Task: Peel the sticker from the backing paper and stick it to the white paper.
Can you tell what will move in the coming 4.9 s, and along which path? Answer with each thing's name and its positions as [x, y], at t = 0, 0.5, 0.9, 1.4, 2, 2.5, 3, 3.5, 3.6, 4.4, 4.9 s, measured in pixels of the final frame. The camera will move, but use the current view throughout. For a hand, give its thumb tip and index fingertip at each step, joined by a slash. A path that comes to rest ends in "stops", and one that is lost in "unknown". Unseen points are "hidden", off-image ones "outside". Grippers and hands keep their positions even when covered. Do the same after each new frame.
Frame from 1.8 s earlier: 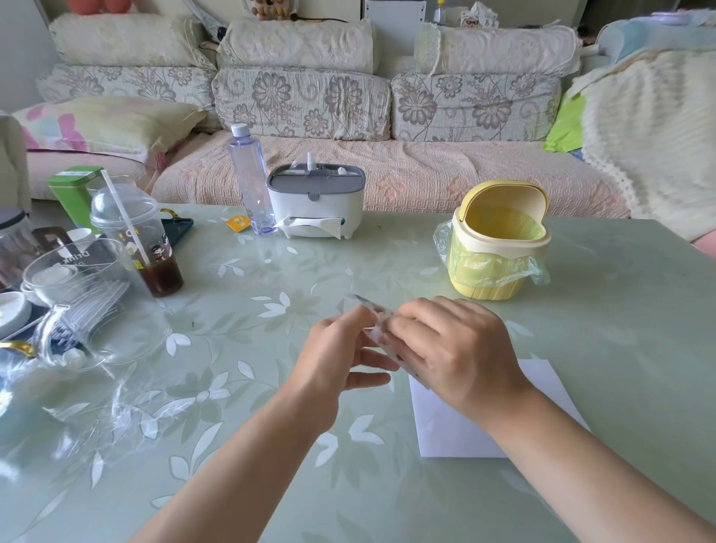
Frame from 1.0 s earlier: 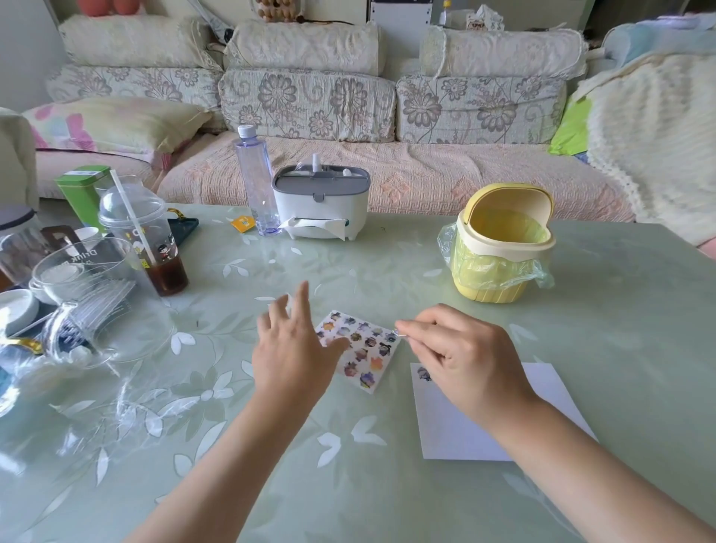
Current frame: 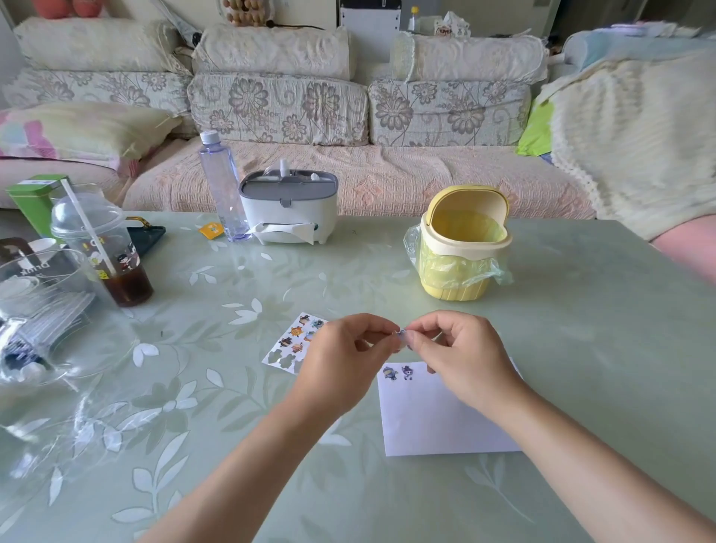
small pale cartoon sticker: [401, 334] [419, 348] [425, 346] [433, 335] [423, 343] [427, 338] [424, 335] [422, 335] [422, 334] [429, 324] [441, 318]
small white sticker backing piece: [401, 334] [419, 348] [425, 342] [433, 335] [423, 343] [427, 338] [424, 335] [422, 335] [422, 334] [431, 323] [442, 316]
left hand: [401, 334]/[399, 335] [415, 356]/[423, 364] [418, 349]/[433, 353] [428, 333]/[433, 341] [411, 340]/[418, 350] [420, 340]/[427, 350] [420, 335]/[402, 328] [416, 333]/[423, 340] [416, 333]/[423, 341] [423, 322]/[427, 334] [438, 316]/[436, 329]
right hand: [405, 332]/[404, 338] [425, 349]/[423, 354] [433, 348]/[432, 356] [438, 327]/[432, 340] [428, 336]/[422, 346] [433, 337]/[426, 352] [431, 328]/[422, 343] [430, 330]/[428, 340] [429, 333]/[425, 340] [435, 320]/[429, 326] [446, 315]/[438, 319]

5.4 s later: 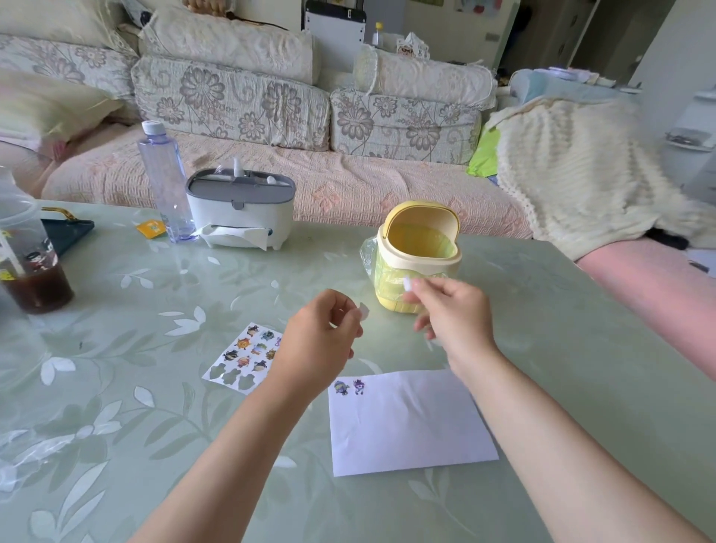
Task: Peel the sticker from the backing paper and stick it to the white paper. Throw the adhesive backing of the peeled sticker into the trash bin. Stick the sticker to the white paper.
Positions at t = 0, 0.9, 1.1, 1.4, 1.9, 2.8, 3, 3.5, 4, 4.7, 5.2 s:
small pale cartoon sticker: [362, 311] [368, 319] [371, 333] [372, 336] [386, 347] [374, 385] stops
left hand: [358, 307]/[355, 319] [362, 325]/[358, 325] [363, 339]/[362, 339] [371, 342]/[359, 334] [346, 352]/[355, 356] [363, 409]/[357, 373] [358, 408]/[371, 379] [373, 407]/[380, 373] [372, 416]/[376, 383] [381, 424]/[377, 389] [384, 417]/[386, 381]
right hand: [414, 281]/[410, 285] [383, 308]/[376, 338] [379, 326]/[368, 334] [383, 329]/[373, 340] [386, 345]/[388, 355] [372, 380]/[377, 388] [372, 376]/[381, 364] [387, 414]/[382, 403] [383, 413]/[376, 394] [402, 407]/[381, 394] [405, 402]/[383, 394]

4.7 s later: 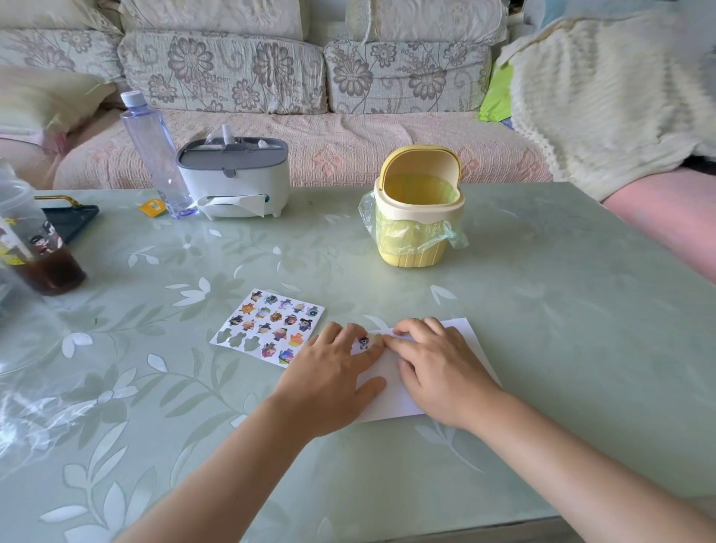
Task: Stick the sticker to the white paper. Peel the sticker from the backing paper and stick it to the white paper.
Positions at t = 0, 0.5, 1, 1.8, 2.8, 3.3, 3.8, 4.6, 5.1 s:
cartoon sticker sheet: [268, 327] [268, 327] [268, 327] [250, 337] [290, 303] [262, 297] [242, 287] [253, 286] [250, 292]
small purple cartoon sticker: [286, 356] [286, 356] hidden hidden [307, 310] hidden hidden hidden hidden
left hand: [384, 374]/[381, 343] [386, 367]/[390, 335] [359, 351]/[364, 321] [253, 373]/[261, 339] [296, 316]/[304, 320] [293, 302]/[300, 311] [290, 303]/[299, 310] [296, 303]/[306, 313] [295, 299]/[307, 308]
right hand: [405, 357]/[386, 347] [409, 353]/[388, 348] [374, 337]/[367, 320] [269, 359]/[270, 334] [326, 316]/[327, 308] [314, 307]/[304, 308] [302, 303]/[299, 307] [305, 301]/[302, 309] [308, 297]/[314, 307]

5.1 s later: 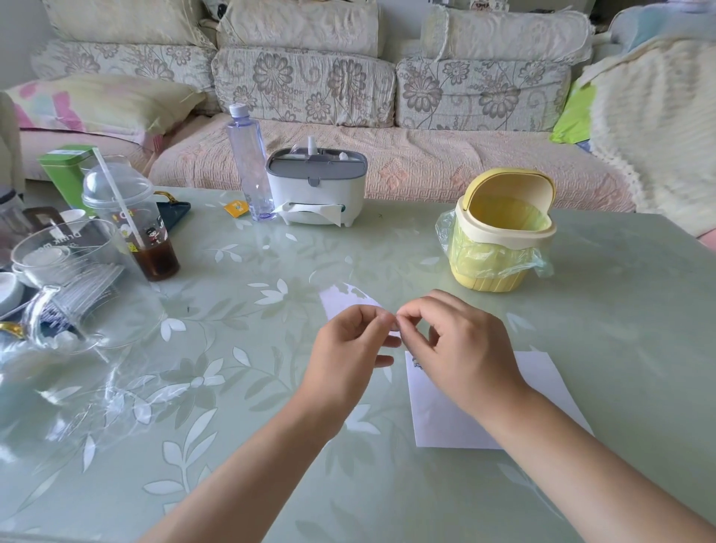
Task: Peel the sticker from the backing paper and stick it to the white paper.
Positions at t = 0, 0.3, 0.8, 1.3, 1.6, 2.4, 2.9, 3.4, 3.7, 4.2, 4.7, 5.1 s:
cartoon sticker sheet: [351, 303] [342, 297] [351, 287] [346, 295] [363, 297] [397, 346] [395, 355] [397, 360] [399, 356] [405, 365] [403, 374] [398, 371]
left hand: [388, 315]/[397, 325] [377, 311]/[388, 323] [378, 315]/[390, 324] [383, 317]/[393, 327] [376, 315]/[383, 328] [387, 320]/[397, 330] [390, 315]/[400, 320] [392, 314]/[400, 319] [391, 310]/[397, 321] [393, 316]/[402, 322] [386, 316]/[401, 308] [376, 310]/[397, 311]
right hand: [402, 314]/[406, 325] [395, 319]/[396, 323] [392, 319]/[392, 317] [400, 319]/[395, 326] [388, 316]/[390, 296] [408, 310]/[402, 296] [400, 307]/[401, 311] [407, 308]/[404, 313] [399, 305]/[400, 311] [407, 296]/[404, 297] [406, 301]/[400, 297] [410, 292]/[407, 304]

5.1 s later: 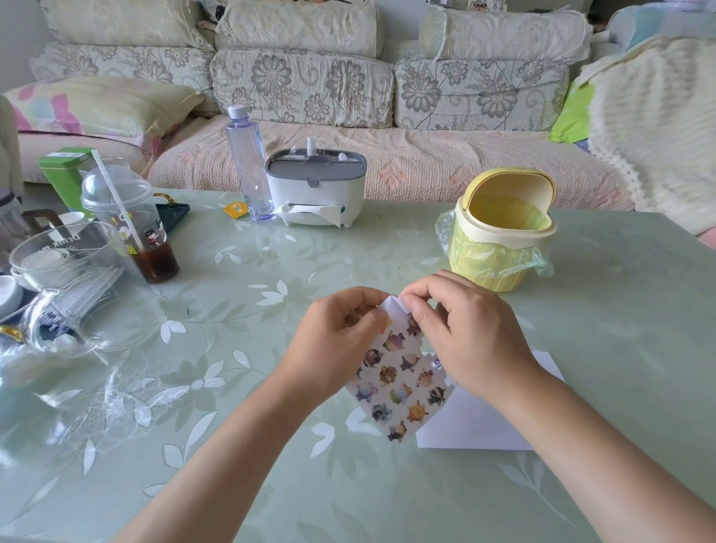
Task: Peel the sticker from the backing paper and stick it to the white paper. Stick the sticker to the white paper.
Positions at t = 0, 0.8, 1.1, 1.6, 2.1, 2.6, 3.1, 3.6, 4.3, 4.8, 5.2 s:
cartoon sticker sheet: [399, 372] [410, 365] [410, 359] [410, 343] [423, 364] [407, 344] [380, 358] stops
small purple cartoon sticker: hidden [409, 294] [407, 302] [405, 307] [403, 312] [401, 317] [420, 317] [439, 339] [493, 355] [471, 364] [469, 365]
left hand: [376, 310]/[398, 312] [380, 326]/[391, 329] [385, 327]/[396, 324] [397, 322]/[407, 306] [390, 310]/[403, 311] [374, 310]/[376, 300] [401, 318]/[416, 342] [435, 332]/[425, 344] [464, 364]/[463, 349] [472, 378]/[466, 352] [471, 379]/[469, 354]
right hand: [410, 292]/[407, 305] [422, 287]/[414, 303] [419, 295]/[406, 296] [397, 297]/[404, 291] [406, 307]/[408, 303] [404, 311]/[411, 318] [412, 327]/[422, 305] [457, 328]/[452, 307] [500, 348]/[503, 357] [471, 362]/[482, 371] [473, 357]/[485, 340]

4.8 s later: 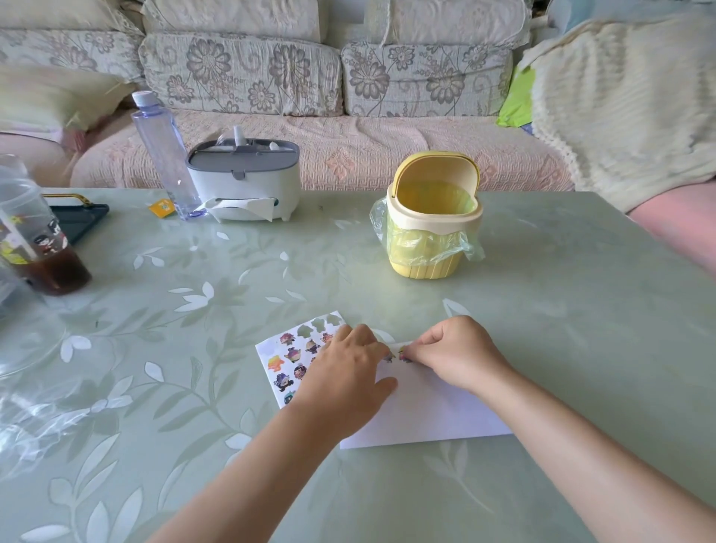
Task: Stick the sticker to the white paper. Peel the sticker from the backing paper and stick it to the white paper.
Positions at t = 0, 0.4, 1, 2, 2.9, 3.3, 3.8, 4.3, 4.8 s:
cartoon sticker sheet: [296, 354] [296, 354] [296, 354] [296, 354] [296, 354] [292, 370] [305, 347] [287, 332] [283, 317]
left hand: [399, 370]/[396, 343] [398, 371]/[398, 345] [399, 374]/[405, 344] [405, 385]/[398, 359] [293, 418]/[288, 330] [289, 394]/[283, 335] [250, 319]/[276, 332] [272, 332]/[279, 336] [282, 322]/[294, 325]
right hand: [401, 353]/[412, 362] [401, 348]/[416, 330] [421, 386]/[415, 371] [421, 396]/[408, 364] [305, 420]/[299, 340] [294, 416]/[291, 337] [356, 337]/[306, 312] [317, 330]/[300, 313] [297, 316]/[290, 311]

